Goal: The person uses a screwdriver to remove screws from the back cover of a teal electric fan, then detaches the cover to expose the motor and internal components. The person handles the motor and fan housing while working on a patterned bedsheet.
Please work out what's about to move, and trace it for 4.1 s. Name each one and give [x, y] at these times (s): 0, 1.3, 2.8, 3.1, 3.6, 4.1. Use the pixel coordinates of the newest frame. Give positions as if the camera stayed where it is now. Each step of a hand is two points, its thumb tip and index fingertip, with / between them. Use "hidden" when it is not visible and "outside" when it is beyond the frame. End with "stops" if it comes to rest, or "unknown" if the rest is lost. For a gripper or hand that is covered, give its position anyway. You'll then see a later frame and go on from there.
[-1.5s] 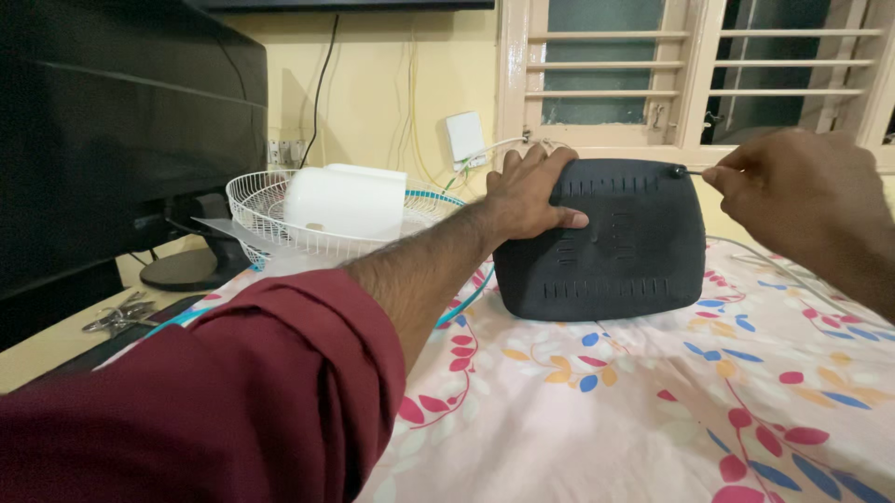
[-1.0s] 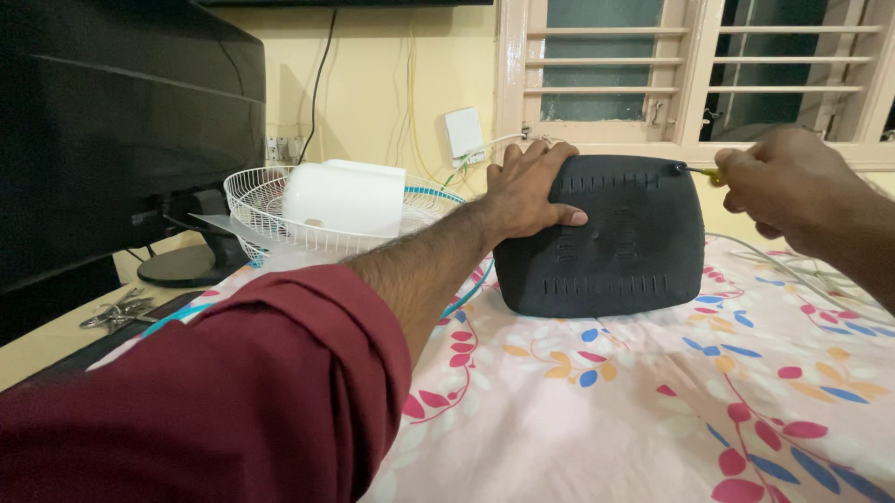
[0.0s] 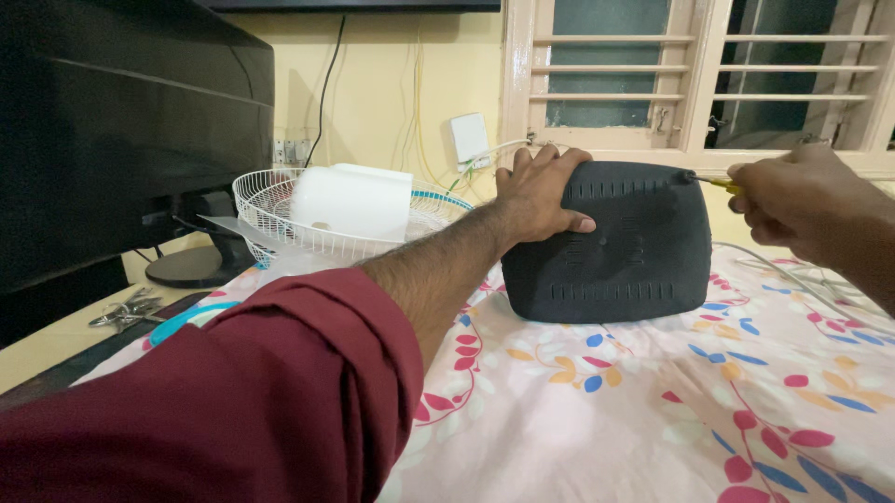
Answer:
yellow-handled screwdriver: [727, 184] [705, 180] [704, 177] [701, 179] [720, 187] [693, 297]
left hand: [592, 233]/[589, 161] [593, 233]/[584, 159] [590, 235]/[578, 163] [591, 235]/[579, 163] [592, 236]/[579, 165] [571, 238]/[514, 160]
right hand: [734, 166]/[730, 197] [718, 187]/[748, 195] [722, 185]/[747, 185] [713, 173]/[733, 186] [744, 175]/[705, 193] [682, 270]/[675, 291]

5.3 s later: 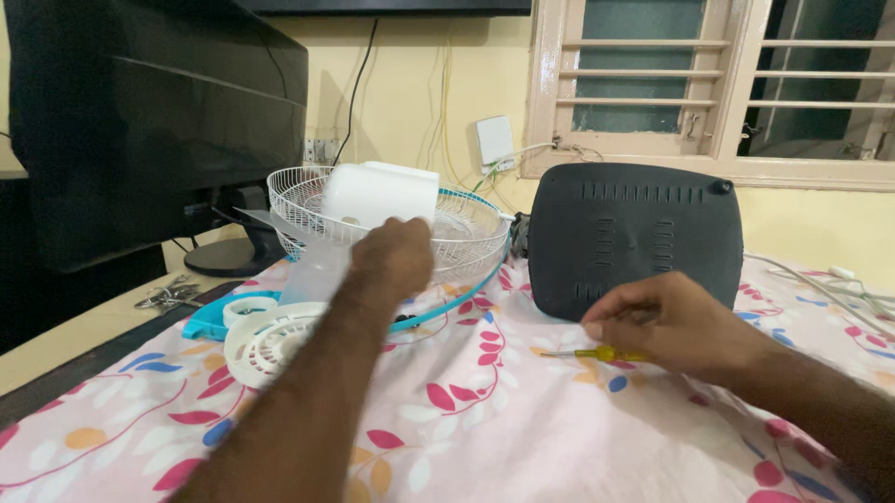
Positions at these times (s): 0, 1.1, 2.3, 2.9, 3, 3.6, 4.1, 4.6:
small screw with black rubber foot: hidden hidden [577, 307] [549, 291] [546, 290] [540, 296] stops
left hand: [415, 250]/[420, 242] [496, 277]/[480, 267] [565, 307]/[555, 293] [534, 275]/[528, 284] [525, 273]/[518, 276] [536, 269]/[533, 286] [533, 273]/[531, 286] [535, 293]/[524, 273]
right hand: [585, 327]/[589, 333] [622, 278]/[618, 288] [591, 287]/[583, 305] [555, 296]/[556, 292] [555, 298]/[556, 292] [545, 302]/[553, 297] [549, 294]/[554, 295] [549, 296]/[556, 296]

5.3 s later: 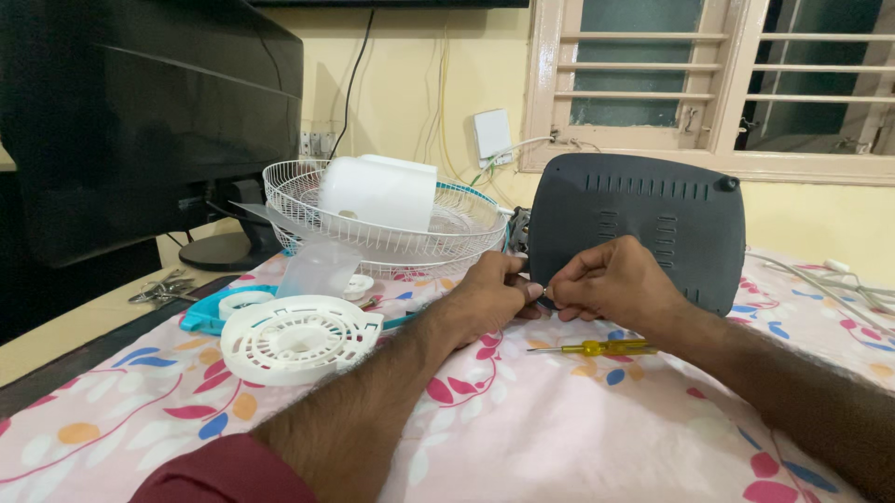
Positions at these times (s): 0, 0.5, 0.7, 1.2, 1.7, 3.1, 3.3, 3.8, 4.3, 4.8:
yellow-handled screwdriver: [601, 348] [601, 348] [591, 350] [595, 299] [590, 305] [583, 303] [583, 302] [566, 300] [565, 306] [579, 311]
left hand: [537, 289]/[529, 270] [534, 292]/[526, 262] [534, 291]/[533, 271] [533, 279]/[533, 255] [533, 285]/[530, 257] [534, 286]/[533, 260] [533, 286]/[532, 258] [545, 269]/[538, 267] stops
right hand: [555, 291]/[556, 296] [576, 290]/[560, 288] [603, 359]/[594, 346] [599, 310]/[613, 310] [584, 313]/[599, 313] [576, 315]/[596, 319] [570, 315]/[593, 317] [577, 302]/[583, 298] [568, 315]/[606, 322] [569, 317]/[601, 296]

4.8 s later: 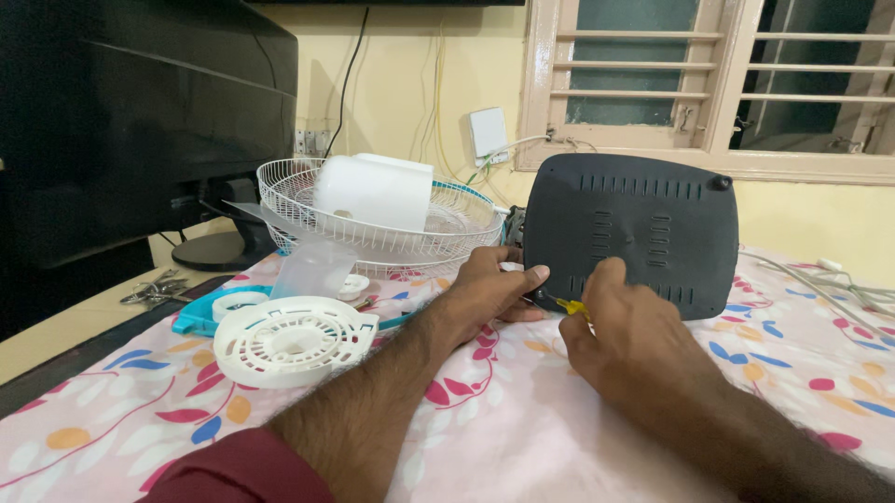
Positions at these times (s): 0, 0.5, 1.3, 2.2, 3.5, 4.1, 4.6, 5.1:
yellow-handled screwdriver: [575, 309] [610, 309] [602, 316] hidden [605, 308] [589, 303] stops
fan base with black vented cover: [631, 235] [650, 239] [652, 241] [655, 240] [650, 238] stops
small screw with black rubber foot: [540, 295] [570, 303] [573, 305] [574, 305] [571, 299] [571, 302] stops
left hand: [544, 270]/[529, 263] [573, 257]/[546, 262] [575, 262]/[560, 280] stops
right hand: [565, 315]/[597, 293] [623, 314]/[639, 320] [610, 329]/[629, 314] [592, 316]/[624, 332] [607, 315]/[632, 325] [595, 293]/[618, 310] [595, 299]/[621, 317] [596, 292]/[623, 314]

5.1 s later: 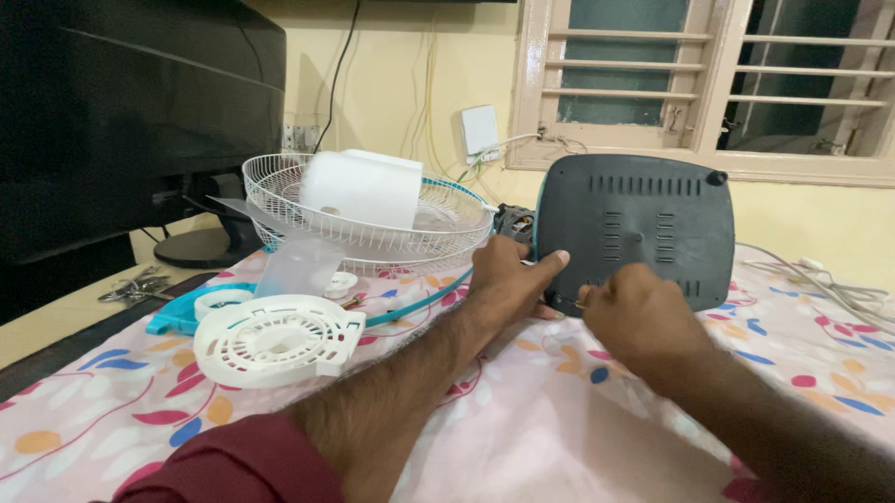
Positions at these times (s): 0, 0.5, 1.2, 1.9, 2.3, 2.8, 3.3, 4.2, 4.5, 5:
yellow-handled screwdriver: [580, 303] [596, 308] [585, 312] [587, 301] [594, 308] [592, 305] hidden hidden [550, 311] [568, 308]
right hand: [586, 290]/[613, 312] [584, 314]/[607, 314] [581, 298]/[606, 307] [583, 316]/[592, 304] [577, 314]/[590, 310] [572, 314]/[582, 308] [563, 307]/[582, 322] [570, 312]/[603, 321] [587, 320]/[568, 304] [573, 315]/[589, 328]

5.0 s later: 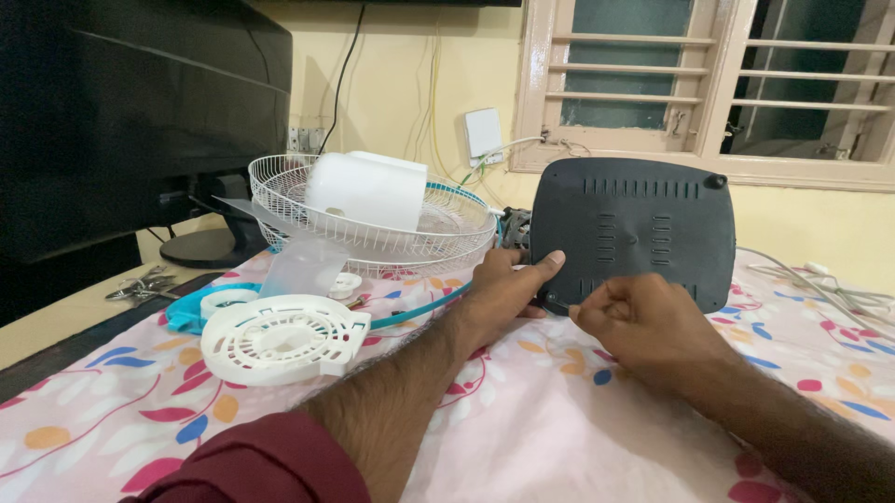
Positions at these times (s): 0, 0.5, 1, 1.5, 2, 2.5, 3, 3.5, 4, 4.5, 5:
yellow-handled screwdriver: [571, 309] [565, 307] [573, 304] [571, 310] [570, 314] [683, 247] [744, 193] [678, 224] [598, 309] [588, 310] hidden
small screw with black rubber foot: [551, 299] [550, 298] [547, 298] [548, 294] [541, 299] hidden hidden hidden [528, 289] stops
left hand: [559, 255]/[549, 268] [557, 255]/[547, 271] [557, 255]/[547, 273] [556, 254]/[542, 283] [551, 260]/[538, 286] [545, 260]/[531, 271] [544, 273]/[524, 256] [535, 277]/[520, 264] [394, 258]/[394, 256] [390, 264]/[387, 263] [371, 322]/[402, 307]
right hand: [577, 316]/[592, 328] [572, 310]/[588, 325] [570, 312]/[586, 314] [561, 305]/[585, 316] [574, 305]/[561, 313] [684, 253]/[671, 275] [720, 199]/[728, 211] [649, 239]/[661, 243] [577, 325]/[556, 288] [560, 325]/[543, 284] [572, 336]/[576, 328]

